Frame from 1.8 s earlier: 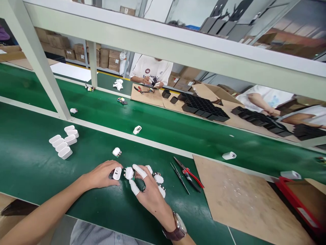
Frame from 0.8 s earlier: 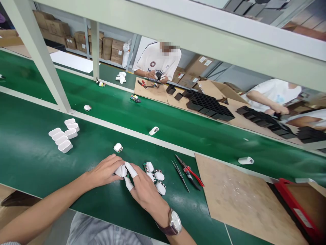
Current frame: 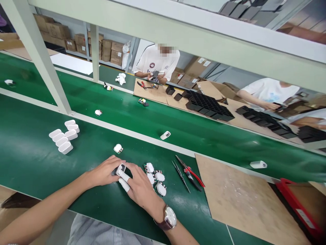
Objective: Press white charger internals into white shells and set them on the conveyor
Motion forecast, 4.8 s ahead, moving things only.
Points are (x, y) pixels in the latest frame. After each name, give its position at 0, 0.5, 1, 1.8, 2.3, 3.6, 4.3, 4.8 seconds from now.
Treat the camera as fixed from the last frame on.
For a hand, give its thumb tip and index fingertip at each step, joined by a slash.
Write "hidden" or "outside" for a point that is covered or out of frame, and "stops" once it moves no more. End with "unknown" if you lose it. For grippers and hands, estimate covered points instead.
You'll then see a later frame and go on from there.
white charger shell: (120, 170) (119, 170) (125, 169) (123, 116) (151, 129) stops
white charger shell: (71, 135) (71, 135) (71, 135) (71, 135) hidden (113, 164) (115, 165) (115, 172)
white-capped charger circuit module: (98, 112) (98, 112) (98, 112) (98, 112) (98, 112) (129, 175) (125, 172) (125, 172)
left hand: (120, 176)/(128, 164) (120, 176)/(129, 164) (121, 172)/(123, 174) (115, 120)/(112, 121) (81, 122)/(79, 121) (114, 170)/(118, 155) (114, 173)/(120, 155) (116, 184)/(120, 172)
right hand: (124, 179)/(119, 172) (128, 173)/(122, 166) (138, 174)/(136, 162) (145, 174)/(144, 161) (132, 129)/(133, 121) (128, 181)/(129, 167) (128, 177)/(128, 164) (128, 176)/(127, 166)

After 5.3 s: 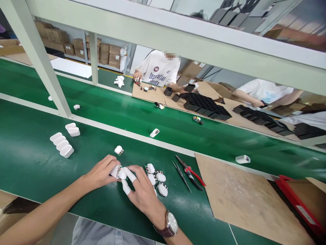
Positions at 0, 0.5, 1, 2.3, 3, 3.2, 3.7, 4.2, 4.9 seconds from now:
white charger shell: (116, 171) (116, 172) (117, 172) (136, 167) (172, 138) stops
white charger shell: (74, 131) (74, 131) (74, 131) (74, 131) (74, 131) (74, 131) (74, 131) (73, 133) (116, 163)
white-capped charger circuit module: (119, 150) (119, 150) (119, 150) (119, 150) (119, 150) (120, 150) (127, 157) (128, 161) (128, 161)
white-capped charger circuit module: (77, 107) (77, 107) (77, 107) (77, 107) (119, 118) (117, 118) (116, 139) (118, 152) (118, 152)
left hand: (121, 176)/(121, 166) (120, 178)/(121, 168) (118, 176)/(121, 169) (120, 167)/(121, 169) (120, 123)/(117, 115) (115, 122)/(114, 118) (114, 143)/(116, 137) (74, 133)/(73, 132) (121, 174)/(118, 162)
right hand: (127, 179)/(123, 170) (123, 179)/(121, 169) (118, 180)/(115, 171) (139, 180)/(135, 171) (147, 168)/(141, 163) (127, 161)/(124, 155) (129, 161)/(131, 157) (140, 167)/(131, 163) (136, 168)/(130, 161)

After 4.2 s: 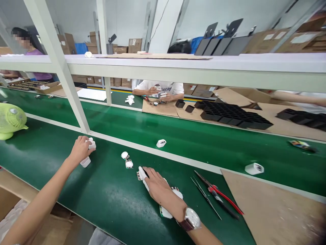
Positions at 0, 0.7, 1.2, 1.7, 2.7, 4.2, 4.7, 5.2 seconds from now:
white charger shell: (91, 146) (127, 174) (130, 178) (131, 180) (131, 179) (132, 182) stops
white-capped charger circuit module: (141, 175) (140, 174) (136, 181) (136, 182) (134, 181) (141, 184) (138, 184) (137, 183)
left hand: (92, 146)/(91, 145) (132, 186)/(128, 173) (130, 183)/(134, 170) (131, 185)/(137, 173) (131, 186)/(135, 172) (133, 188)/(135, 176) stops
right hand: (152, 181)/(143, 176) (147, 181)/(141, 174) (141, 188)/(136, 174) (142, 189)/(136, 173) (136, 191)/(132, 184) (147, 192)/(143, 184) (147, 194)/(140, 184) (143, 191)/(138, 185)

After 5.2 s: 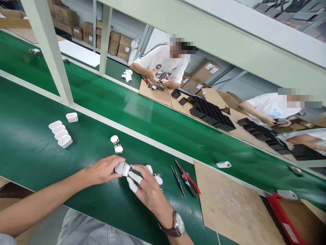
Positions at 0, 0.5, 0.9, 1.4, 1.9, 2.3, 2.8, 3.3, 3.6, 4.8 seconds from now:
white charger shell: (120, 168) (120, 168) (120, 166) (122, 166) (124, 166) (134, 171) (138, 169) (120, 108) (171, 132) (171, 132)
white charger shell: (65, 141) (65, 141) (65, 141) (65, 141) (65, 141) (65, 141) (65, 141) (65, 141) (65, 141) (79, 143)
white-capped charger circuit module: (118, 148) (118, 148) (118, 148) (118, 148) (118, 148) (118, 148) (118, 148) (118, 148) (119, 147) (123, 153)
left hand: (120, 174)/(125, 163) (120, 173)/(125, 163) (119, 172)/(125, 162) (117, 173)/(124, 157) (120, 172)/(125, 167) (126, 164)/(124, 166) (128, 157)/(125, 159) (112, 108)/(110, 107) (91, 116)/(87, 113) (88, 147)/(89, 139)
right hand: (132, 179)/(129, 174) (132, 179)/(128, 172) (127, 177)/(123, 171) (125, 173)/(118, 166) (132, 170)/(132, 158) (129, 179)/(137, 162) (132, 177)/(138, 160) (134, 166)/(134, 155) (118, 152)/(120, 152) (118, 166)/(122, 149)

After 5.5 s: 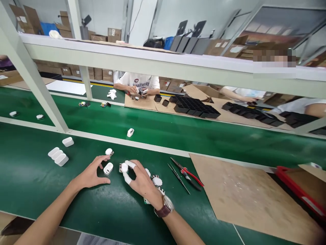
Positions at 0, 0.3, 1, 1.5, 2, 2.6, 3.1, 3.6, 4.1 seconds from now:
white charger shell: (108, 168) (111, 170) (112, 173) (110, 172) (110, 173) (110, 172) (111, 172) (120, 172) (112, 126)
white-capped charger circuit module: (124, 167) (118, 174) (118, 175) (117, 175) (117, 176) hidden hidden hidden hidden
left hand: (110, 179)/(111, 157) (113, 176)/(117, 161) (115, 180)/(117, 163) (115, 179)/(118, 163) (116, 180)/(118, 164) (116, 182)/(117, 163) (115, 183)/(119, 168) (118, 173)/(118, 176) (115, 130)/(114, 130)
right hand: (126, 171)/(123, 163) (123, 181)/(121, 167) (128, 182)/(121, 170) (126, 180)/(119, 169) (127, 181)/(121, 176) (120, 183)/(116, 176) (120, 181)/(117, 172) (134, 180)/(130, 170) (137, 184)/(132, 177)

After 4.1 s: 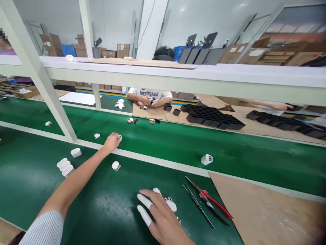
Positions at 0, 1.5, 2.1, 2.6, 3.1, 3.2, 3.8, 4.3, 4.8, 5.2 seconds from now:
white charger shell: (119, 138) (129, 151) stops
white charger shell: (76, 152) (110, 184) (115, 190) (115, 190) (116, 193) stops
white-capped charger circuit module: (116, 166) (129, 189) (128, 188) (127, 188) (123, 194) (123, 194) (120, 193) hidden hidden hidden
left hand: (123, 142)/(121, 141) (113, 183)/(117, 177) (119, 199)/(122, 181) (115, 199)/(120, 178) (118, 199)/(122, 180) stops
right hand: (145, 207)/(140, 198) (134, 199)/(129, 184) (132, 198)/(130, 180) (133, 193)/(128, 183) (131, 203)/(125, 197) (131, 203)/(126, 200) (129, 201)/(123, 199) (120, 202)/(118, 192) (120, 201)/(116, 194) (121, 200)/(119, 188)

